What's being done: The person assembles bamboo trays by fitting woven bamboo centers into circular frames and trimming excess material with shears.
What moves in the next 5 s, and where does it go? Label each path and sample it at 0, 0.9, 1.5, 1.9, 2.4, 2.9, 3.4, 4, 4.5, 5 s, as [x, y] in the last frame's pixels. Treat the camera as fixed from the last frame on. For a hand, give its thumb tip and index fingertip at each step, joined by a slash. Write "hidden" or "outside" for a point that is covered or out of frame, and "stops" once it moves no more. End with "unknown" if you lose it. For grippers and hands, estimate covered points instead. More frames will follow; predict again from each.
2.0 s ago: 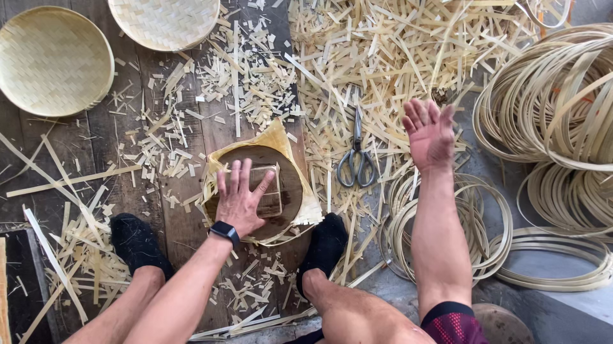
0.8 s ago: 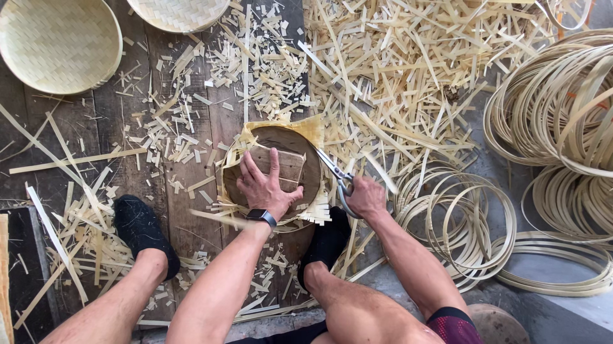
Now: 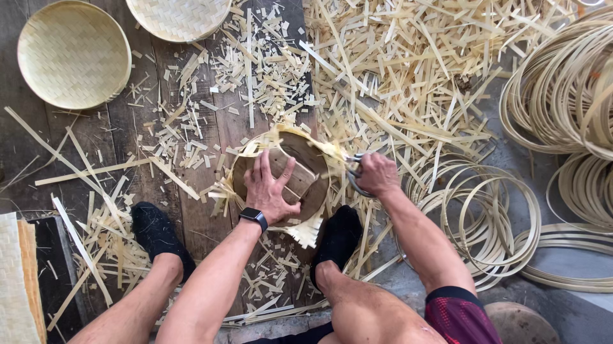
metal shears: [350, 164] [335, 156] [326, 151] [324, 154] [327, 159] [324, 158] [320, 158] [341, 170] [330, 160] [336, 163]
round wooden mold with block handle: [282, 178] [281, 180] [283, 183] [281, 188] [279, 189] [277, 188] [276, 188] [276, 192] stops
round woven bamboo tray: [282, 179] [281, 180] [283, 183] [281, 188] [279, 189] [277, 188] [276, 188] [276, 192] stops
left hand: [300, 208]/[297, 157] [312, 188]/[269, 148] [308, 202]/[277, 150] [299, 216]/[291, 158] [302, 212]/[279, 155] [292, 220]/[286, 156] [304, 207]/[277, 159] [287, 229]/[297, 176] [307, 201]/[264, 159] [298, 219]/[285, 166]
right hand: [352, 167]/[369, 165] [340, 175]/[360, 154] [344, 163]/[353, 149] [346, 164]/[351, 147] [339, 168]/[352, 154] [340, 166]/[346, 151] [336, 172]/[344, 151] [353, 168]/[353, 157] [358, 164]/[357, 163] [360, 168]/[363, 161]

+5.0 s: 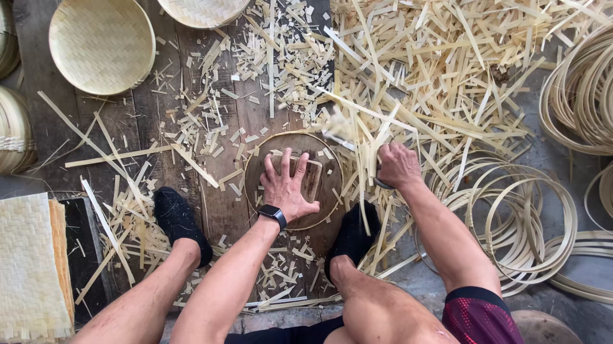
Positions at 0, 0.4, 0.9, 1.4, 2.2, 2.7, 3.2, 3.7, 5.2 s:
metal shears: [358, 153] [350, 151] [345, 149] [347, 149] [410, 123] stops
round wooden mold with block handle: [293, 181] [293, 183] [290, 181] [289, 178] [302, 177] [303, 180] [295, 183] [294, 165] [317, 178]
round woven bamboo tray: [293, 181] [293, 183] [290, 181] [289, 178] [302, 178] [302, 181] [295, 183] [296, 165] [228, 139]
left hand: [316, 208]/[305, 154] [301, 218]/[317, 167] [313, 214]/[299, 149] [302, 209]/[304, 149] [310, 130]/[302, 130] [311, 130]/[304, 131] [250, 173]/[247, 171] [256, 187]/[260, 185] [166, 119]/[184, 148]
right hand: [383, 160]/[388, 152] [380, 160]/[380, 155] [377, 160]/[376, 153] [376, 164]/[375, 159] [343, 170]/[347, 171] [343, 168]/[347, 171] [339, 181]/[342, 180] [337, 181]/[333, 185] [360, 187]/[342, 170]

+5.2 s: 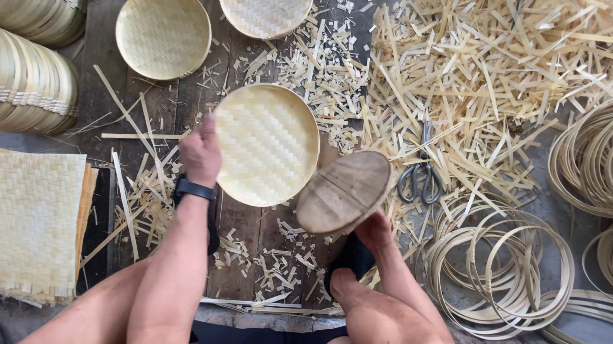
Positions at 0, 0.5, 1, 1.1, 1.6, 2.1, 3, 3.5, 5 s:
round wooden mold with block handle: [343, 192] [344, 167] [360, 172] [360, 169] [314, 169] [314, 169] [314, 169] [314, 169] hidden
round woven bamboo tray: [262, 144] [286, 158] [308, 164] [307, 166] [213, 62] [153, 22] [156, 45] stops
square woven bamboo mat: [38, 225] [38, 225] [38, 225] [38, 225] [38, 225] [38, 225] [38, 225] outside [298, 160]
left hand: [208, 117]/[214, 146] [237, 120]/[243, 122] [346, 180]/[337, 173] [357, 206]/[350, 181] [220, 123]/[226, 117] [184, 77]/[189, 69] [117, 175]/[53, 141] [47, 208]/[40, 209] [283, 208]/[292, 176]
right hand: [373, 209]/[355, 191] [353, 198]/[345, 192] [350, 218]/[345, 216] [351, 217]/[346, 215] [360, 218]/[355, 217] [368, 228]/[362, 228] [369, 202]/[360, 210] [332, 221]/[329, 226] [346, 178]/[349, 176]

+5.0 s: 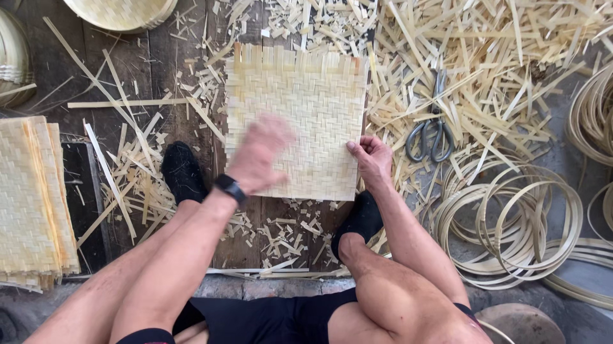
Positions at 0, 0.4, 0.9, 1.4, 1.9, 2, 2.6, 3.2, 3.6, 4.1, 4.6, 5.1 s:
square woven bamboo mat: [295, 124] [300, 115] [302, 109] [308, 117] stops
thin bamboo hoop: hidden hidden [561, 234] [591, 190] [392, 258] [374, 263] [352, 152] [330, 159] [325, 139] [327, 142] [305, 110] [310, 117]
left hand: [281, 178]/[290, 143] [294, 184]/[309, 150] [299, 186]/[315, 145] [464, 225]/[485, 194] [313, 133]/[340, 161] [331, 96]/[336, 190] [250, 74]/[282, 94] [277, 71]/[260, 100] [256, 71]/[261, 98] [248, 75]/[269, 102] [240, 105]/[241, 96] [257, 114]/[252, 110]
right hand: [349, 143]/[353, 141] [361, 145]/[364, 141] [519, 252]/[532, 252] [513, 225]/[517, 214] [380, 197]/[395, 178] [335, 191]/[327, 173] [463, 99]/[455, 73] [416, 106]/[423, 139] [427, 104]/[392, 120] [424, 104]/[400, 128] [365, 114]/[372, 97] [364, 123]/[370, 116]

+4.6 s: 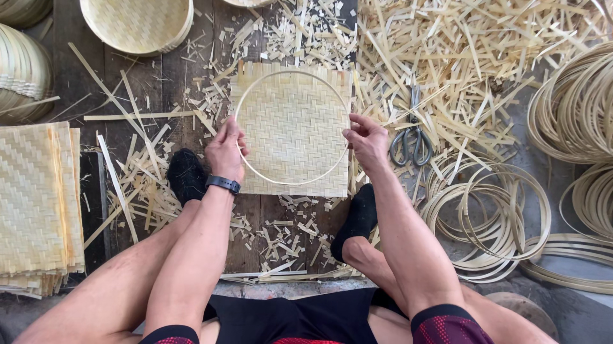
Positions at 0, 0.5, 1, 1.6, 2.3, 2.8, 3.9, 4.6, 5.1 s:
thin bamboo hoop: [292, 127] [296, 135] [296, 137] [296, 134] [301, 139] [299, 137] [296, 144] [294, 142] [289, 140]
left hand: [233, 125]/[233, 117] [247, 134]/[242, 131] [249, 137]/[244, 134] [249, 137]/[245, 134] [301, 96]/[299, 89] [300, 91]/[297, 88] [299, 92]/[290, 104] [282, 83]/[279, 94] [281, 101]/[265, 105]
right hand: [344, 129]/[349, 115] [344, 138]/[348, 132] [344, 139]/[350, 134] [344, 141]/[350, 137] [289, 187]/[282, 146] [287, 188]/[282, 147] [313, 93]/[311, 93] [327, 100]/[326, 121] [345, 98]/[348, 103]

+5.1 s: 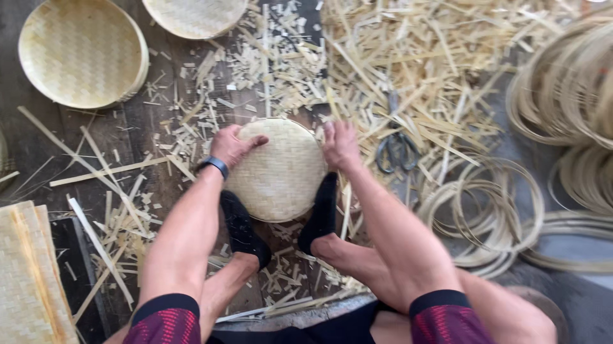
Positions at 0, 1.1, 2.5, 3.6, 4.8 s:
metal shears: [395, 132] [388, 154] [360, 179] [338, 154] [340, 154]
round wooden mold with block handle: hidden [277, 185] [286, 181] [288, 186] [292, 185]
square woven bamboo mat: [276, 169] [280, 185] [288, 181] [288, 188] [291, 185]
thin bamboo hoop: [276, 170] [278, 188] [286, 182] [288, 187] [292, 185]
left hand: [261, 134]/[246, 139] [307, 188]/[250, 162] [311, 203]/[286, 151] [299, 220]/[303, 160] [295, 223]/[308, 163]
right hand: [325, 120]/[329, 123] [381, 168]/[386, 166] [356, 192]/[371, 178] [352, 158]/[358, 155] [361, 158]/[359, 151]

